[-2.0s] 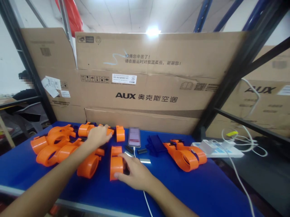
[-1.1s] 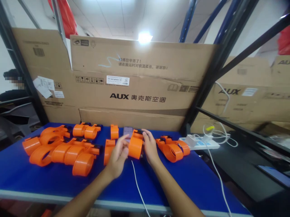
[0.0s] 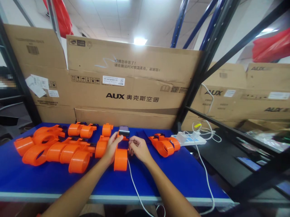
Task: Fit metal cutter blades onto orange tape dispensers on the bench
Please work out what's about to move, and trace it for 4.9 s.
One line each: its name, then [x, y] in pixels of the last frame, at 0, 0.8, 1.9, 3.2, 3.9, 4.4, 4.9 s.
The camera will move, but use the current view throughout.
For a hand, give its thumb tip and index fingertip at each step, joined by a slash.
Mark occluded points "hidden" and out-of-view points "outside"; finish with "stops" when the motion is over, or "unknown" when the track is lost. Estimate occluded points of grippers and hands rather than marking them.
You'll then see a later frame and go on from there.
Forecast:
orange tape dispenser: [121, 157] [124, 158] [121, 159] [126, 162] [124, 164] [123, 162] [124, 161]
dark blue cloth: [143, 136] [143, 136] [143, 139] [136, 139] [131, 144] stops
left hand: [123, 135]/[123, 134] [125, 136]/[125, 135] [120, 134]/[123, 138] [126, 137]/[125, 138] stops
right hand: [130, 144]/[130, 143] [130, 143]/[132, 148] [145, 133]/[145, 129] [138, 137]/[134, 133] [129, 144]/[127, 136] [128, 144]/[126, 134] [129, 146]/[126, 134]

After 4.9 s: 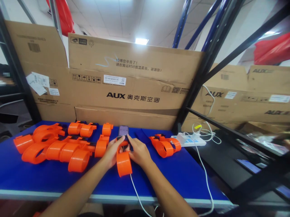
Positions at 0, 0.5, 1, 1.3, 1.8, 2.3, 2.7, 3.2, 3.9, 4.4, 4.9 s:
orange tape dispenser: [124, 161] [123, 163] [122, 163] [122, 163] [124, 165] [124, 167] [124, 167] [124, 164] [121, 161] [121, 162] [123, 167]
dark blue cloth: [129, 143] [129, 144] [129, 144] [132, 144] [132, 145] [140, 139] [140, 137] [142, 135] stops
black plastic blade cover: [122, 138] [122, 139] [122, 138] [123, 138] [124, 140] [125, 142] [125, 142] [126, 141] [133, 137] [133, 146] hidden
left hand: [125, 136]/[125, 140] [127, 137]/[127, 140] [126, 137]/[125, 140] [124, 136]/[124, 140] [125, 138]/[126, 141] [127, 139]/[127, 142] [128, 140]/[127, 142] [123, 136]/[125, 141] [117, 133]/[122, 143] [120, 134]/[124, 141] [124, 137]/[126, 144]
right hand: [129, 146]/[126, 134] [129, 147]/[127, 136] [129, 147]/[127, 136] [129, 144]/[128, 135] [130, 145]/[127, 139] [138, 138]/[138, 142] [137, 139]/[138, 139] [129, 144]/[126, 137] [135, 139]/[134, 136] [133, 148]/[131, 147] [131, 142]/[128, 140]

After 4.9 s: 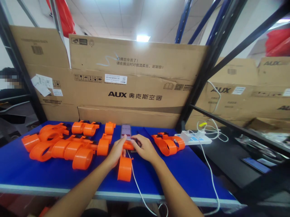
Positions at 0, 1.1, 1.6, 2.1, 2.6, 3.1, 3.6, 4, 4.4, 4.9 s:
orange tape dispenser: [125, 165] [125, 160] [123, 159] [120, 157] [127, 153] [134, 138] [113, 152] [107, 149] [105, 149] [101, 148]
orange tape dispenser: [83, 157] [83, 157] [83, 157] [83, 157] [83, 157] [83, 157] [84, 156] [80, 149] [97, 150] [126, 148]
metal cutter blade: [128, 138] [132, 135] [135, 135] [134, 150] hidden hidden hidden hidden hidden hidden
black plastic blade cover: [94, 146] [94, 146] [94, 146] [94, 146] [94, 146] [94, 146] [93, 144] [91, 125] [106, 129] [127, 128]
left hand: [126, 135]/[129, 143] [128, 136]/[127, 134] [125, 134]/[125, 133] [121, 132]/[122, 136] [121, 131]/[122, 135] [122, 158]/[123, 144] [92, 159]/[94, 149] [85, 149]/[87, 140] [101, 154]/[104, 144] [130, 148]/[131, 135]
right hand: [133, 140]/[130, 138] [136, 135]/[135, 136] [138, 136]/[138, 137] [137, 147]/[136, 148] [132, 156]/[126, 143] [143, 137]/[136, 132] [117, 150]/[116, 146] [110, 147]/[110, 141] [113, 137]/[111, 137] [129, 133]/[131, 127]

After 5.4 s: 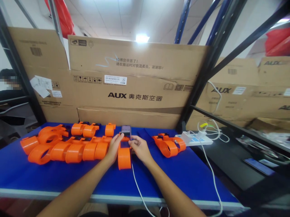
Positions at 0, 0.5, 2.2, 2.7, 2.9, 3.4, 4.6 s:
orange tape dispenser: [125, 156] [124, 158] [117, 157] [122, 160] [123, 161] [124, 162] [124, 165]
dark blue cloth: [145, 135] [145, 135] [141, 138] [142, 135] [142, 136] [142, 136] [134, 145]
left hand: [124, 134]/[125, 134] [125, 136]/[125, 137] [116, 131]/[122, 137] [123, 135]/[123, 140] [124, 136]/[124, 141] [125, 137]/[123, 141] [126, 139]/[125, 143]
right hand: [129, 141]/[129, 137] [130, 143]/[130, 146] [140, 136]/[140, 132] [149, 135]/[145, 130] [147, 137]/[146, 134] [142, 135]/[141, 131] [131, 144]/[129, 138]

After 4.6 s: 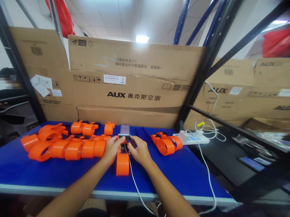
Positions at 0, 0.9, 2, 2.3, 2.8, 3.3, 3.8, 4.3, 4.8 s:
orange tape dispenser: [122, 162] [123, 155] [123, 159] [123, 159] [121, 159] [122, 162] stops
dark blue cloth: [132, 142] [127, 138] [127, 139] [127, 139] [129, 142] [132, 144] [140, 138] [141, 136] [143, 134]
right hand: [129, 142]/[128, 136] [131, 143]/[127, 135] [130, 145]/[128, 135] [130, 145]/[128, 135] [128, 144]/[126, 134] [129, 144]/[127, 136] [139, 133]/[137, 138] [142, 136]/[141, 134] [131, 137]/[128, 137]

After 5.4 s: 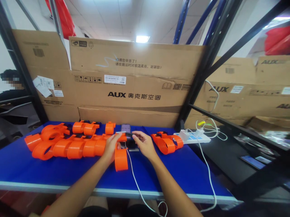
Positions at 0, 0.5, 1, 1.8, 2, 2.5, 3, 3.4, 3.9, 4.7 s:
orange tape dispenser: [121, 157] [121, 159] [123, 161] [120, 157] [120, 159] [123, 156] [136, 134] [129, 138] [113, 147] [95, 149]
orange tape dispenser: [76, 149] [76, 149] [76, 149] [76, 149] [76, 149] [76, 149] [76, 149] [77, 148] [72, 145] [69, 139]
black plastic blade cover: [129, 134] [128, 146] hidden hidden hidden hidden hidden hidden hidden hidden
metal cutter blade: [121, 133] [123, 133] [127, 136] [140, 137] [135, 146] [132, 150] stops
left hand: [122, 133]/[122, 137] [122, 134]/[123, 139] [126, 136]/[126, 139] [122, 133]/[119, 138] [123, 134]/[121, 139] [121, 132]/[122, 138] [121, 143]/[128, 138] [82, 152]/[83, 138] [73, 147]/[74, 138] [71, 141]/[71, 129]
right hand: [134, 135]/[132, 132] [125, 146]/[125, 144] [132, 135]/[130, 137] [143, 134]/[144, 138] [137, 143]/[138, 144] [130, 156]/[126, 146] [145, 139]/[136, 129] [138, 141]/[129, 132] [117, 151]/[115, 143] [97, 152]/[98, 142]

